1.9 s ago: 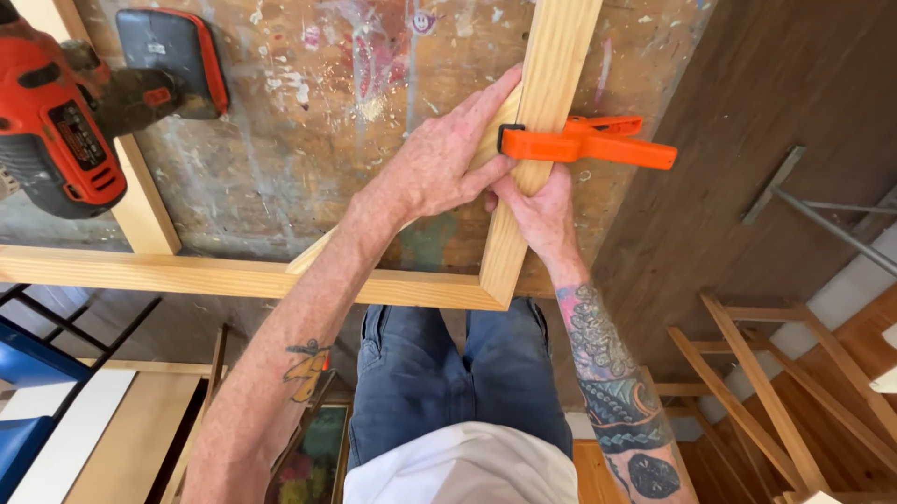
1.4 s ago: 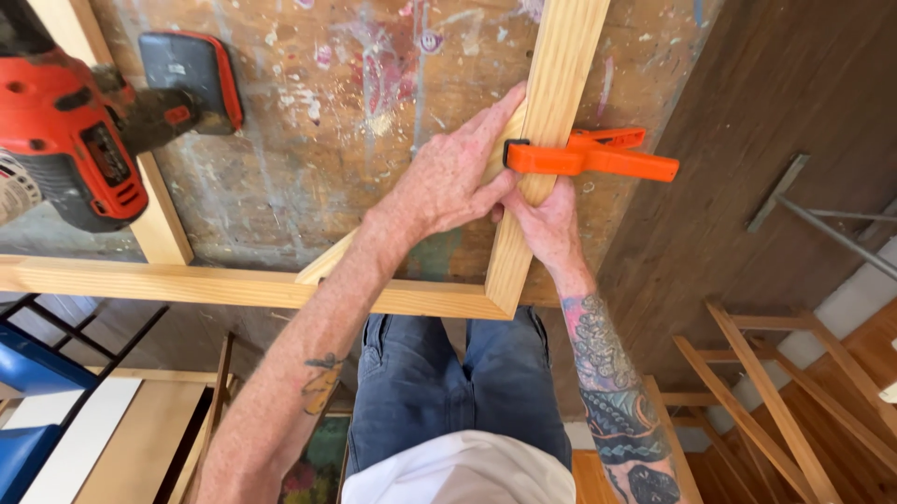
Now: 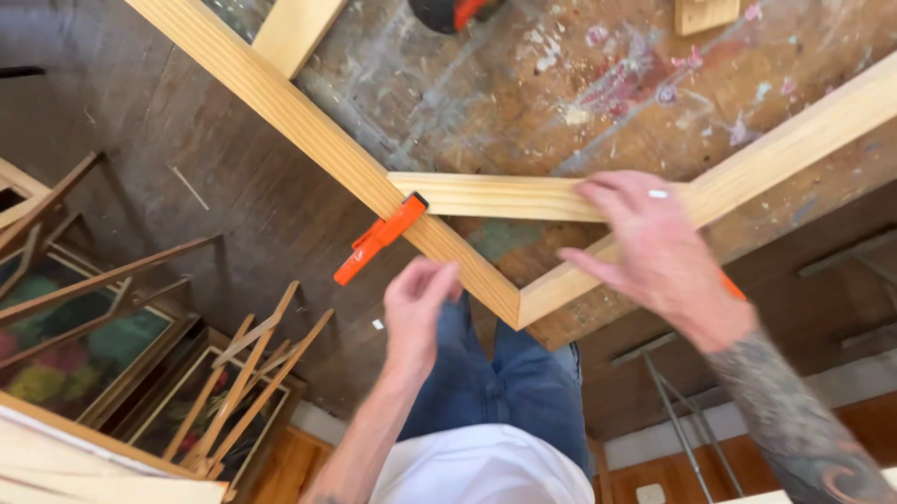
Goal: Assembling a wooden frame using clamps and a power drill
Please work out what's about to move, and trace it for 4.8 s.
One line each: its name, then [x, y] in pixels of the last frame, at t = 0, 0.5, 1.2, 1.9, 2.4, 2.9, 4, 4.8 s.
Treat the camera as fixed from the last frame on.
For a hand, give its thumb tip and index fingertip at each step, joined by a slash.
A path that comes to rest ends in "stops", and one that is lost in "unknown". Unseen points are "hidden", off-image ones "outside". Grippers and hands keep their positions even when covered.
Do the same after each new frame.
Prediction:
short mitred pine brace: [519, 197] [564, 197] [554, 194] [550, 196] [515, 194] [501, 195] [474, 189] [472, 186]
large pine frame: [520, 305] [512, 304] [504, 304] [512, 307] [523, 306] [531, 304] [514, 288] [520, 301]
left hand: [455, 268]/[452, 283] [435, 214]/[421, 200] [436, 213]/[425, 194] [430, 208]/[421, 195] [429, 207]/[422, 207] [425, 210]/[422, 210] [635, 250]/[632, 173] [637, 246]/[635, 176]
right hand: [565, 258]/[576, 190] [434, 244]/[407, 161] [426, 236]/[390, 159] [427, 253]/[401, 157] [668, 235]/[660, 180] [697, 225]/[668, 178] [679, 218]/[658, 168] [694, 212]/[655, 170]

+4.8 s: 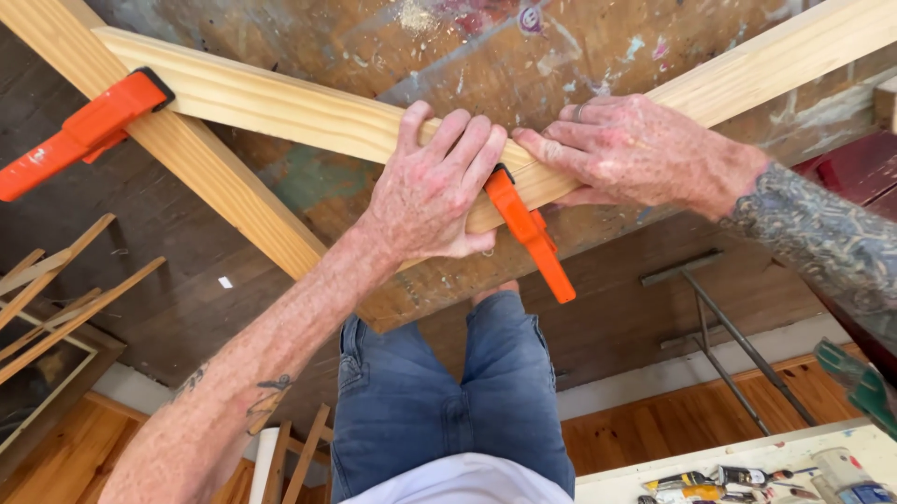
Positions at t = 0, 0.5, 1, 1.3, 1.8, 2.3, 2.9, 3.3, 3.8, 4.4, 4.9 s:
short mitred pine brace: [301, 112] [333, 111] [342, 107] [343, 106] [350, 106] [356, 107] [372, 105] [379, 89] [382, 101] [355, 105] [346, 100]
large pine frame: [329, 277] [332, 277] [308, 270] [309, 272] [312, 275] [304, 290] [316, 296] [280, 291] [286, 280] [292, 277] [331, 269]
left hand: [488, 228]/[494, 132] [481, 244]/[437, 188] [479, 204]/[470, 159] [479, 202]/[470, 157] [488, 194]/[470, 144] [429, 202]/[427, 178] [487, 251]/[452, 216] [468, 202]/[473, 160] [475, 197]/[472, 156] [477, 192]/[474, 161] [505, 226]/[489, 104]
right hand: [558, 198]/[523, 133] [513, 166]/[496, 149] [512, 175]/[496, 149] [516, 175]/[503, 151] [499, 184]/[506, 148] [511, 179]/[496, 146] [483, 216]/[468, 148] [444, 163]/[463, 140] [505, 167]/[481, 150] [525, 147]/[509, 120] [608, 143]/[599, 139]

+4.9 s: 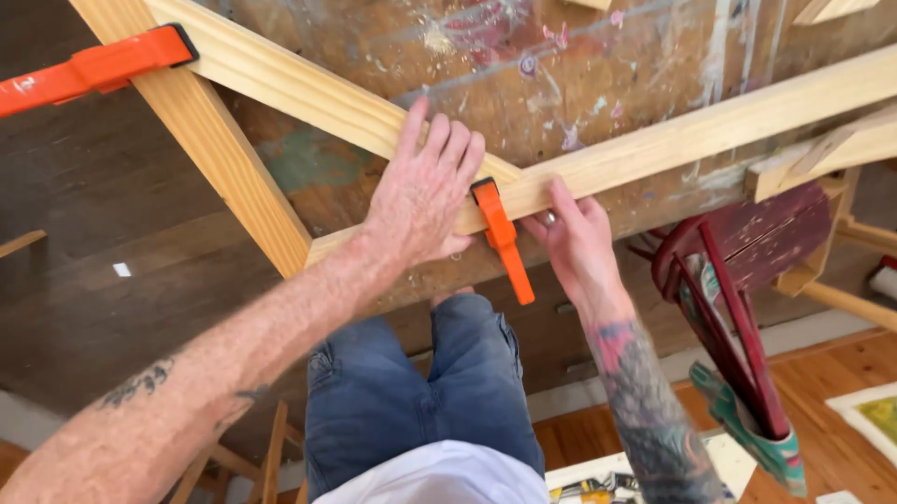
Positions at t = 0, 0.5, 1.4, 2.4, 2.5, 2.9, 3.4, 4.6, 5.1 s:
short mitred pine brace: [329, 105] [335, 106] [331, 105] [330, 103] [328, 104] [330, 104] [298, 105] [299, 99] [279, 81]
large pine frame: [301, 258] [297, 254] [294, 263] [292, 264] [291, 263] [279, 275] [280, 266] [271, 258] [261, 253]
left hand: [464, 239]/[468, 134] [464, 226]/[475, 147] [466, 242]/[464, 152] [457, 232]/[471, 163] [459, 234]/[473, 161] [456, 253]/[437, 174] [191, 72]/[213, 69] [201, 67]/[227, 89] [206, 73]/[219, 105]
right hand: [555, 182]/[545, 178] [547, 176]/[539, 185] [523, 230]/[531, 178] [523, 220]/[528, 175] [521, 215]/[526, 176] [564, 221]/[522, 155] outside [90, 7]/[161, 10] outside

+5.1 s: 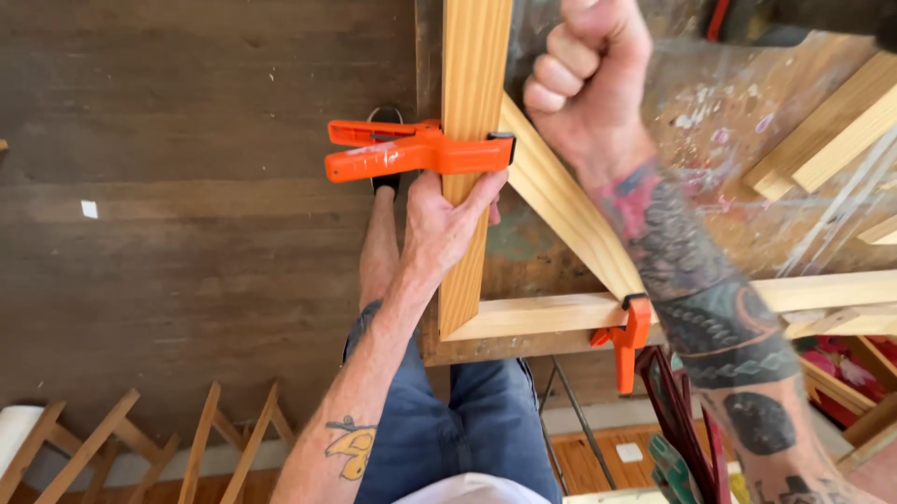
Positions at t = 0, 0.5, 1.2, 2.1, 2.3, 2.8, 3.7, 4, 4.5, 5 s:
short mitred pine brace: [572, 210] [572, 210] [585, 211] [596, 229] [590, 225] [586, 230] [575, 217] [580, 219] [613, 223] [563, 207]
large pine frame: [460, 321] [457, 317] [471, 320] [479, 328] [473, 328] [470, 327] [461, 326] [467, 327] [489, 326] [547, 329]
left hand: [501, 176]/[490, 197] [500, 172]/[490, 191] [507, 166]/[493, 170] [503, 162]/[488, 160] [501, 166]/[488, 159] [506, 167]/[496, 169] [500, 167]/[486, 176] [504, 168]/[493, 184] [493, 191]/[457, 160] [588, 307]/[601, 276]
right hand: [589, 14]/[612, 48] [592, 16]/[621, 44] [549, 127]/[526, 110] [562, 191]/[555, 153] [506, 190]/[521, 167] [509, 190]/[514, 169] [499, 117]/[496, 126] [496, 113]/[500, 119] [678, 256]/[681, 255] [673, 306]/[662, 288]

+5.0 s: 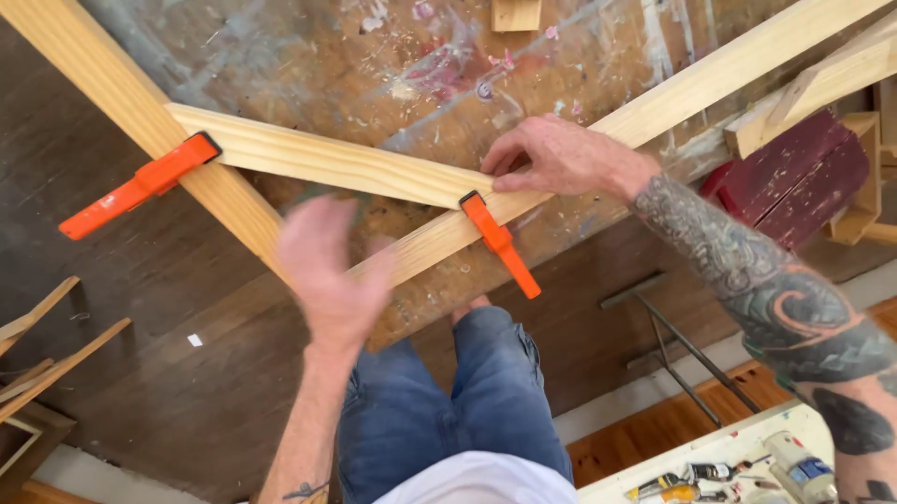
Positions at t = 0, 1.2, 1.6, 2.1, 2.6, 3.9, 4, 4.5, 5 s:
large pine frame: [301, 273] [332, 291] [329, 292] [326, 293] [330, 292] [316, 298] [317, 298] [320, 303] [314, 308]
left hand: [372, 235]/[315, 204] [468, 247]/[435, 207] [466, 231]/[445, 205] [467, 232]/[446, 205] [468, 238]/[446, 208] [455, 218]/[434, 196] [447, 214]/[425, 185] [454, 218]/[434, 197] [275, 237]/[241, 243]
right hand: [493, 190]/[486, 178] [445, 88]/[484, 89] [446, 91]/[477, 87] [446, 113]/[472, 103] [453, 90]/[480, 83] [469, 199]/[445, 177] [470, 200]/[447, 174] [477, 203]/[454, 175] [369, 172]/[353, 154]

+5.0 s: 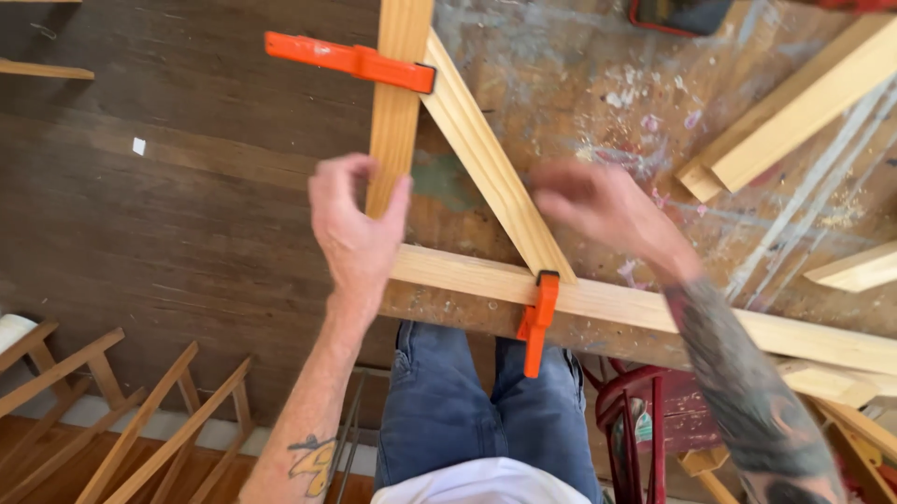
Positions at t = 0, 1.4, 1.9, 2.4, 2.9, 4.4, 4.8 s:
orange and black cordless drill: [687, 14] outside [734, 80] [576, 23] [568, 31] outside outside
large pine frame: [399, 263] [381, 238] [361, 237] [372, 241] [373, 229] [378, 219] [379, 228]
left hand: [416, 186]/[391, 169] [430, 89]/[425, 79] [418, 85]/[422, 86] [438, 103]/[424, 97] [431, 102]/[421, 91] [428, 119]/[433, 123] [429, 132]/[435, 135]
right hand: [538, 209]/[529, 182] outside [717, 98]/[681, 83] [539, 36]/[540, 54] [536, 43]/[529, 65] outside outside/[562, 14]

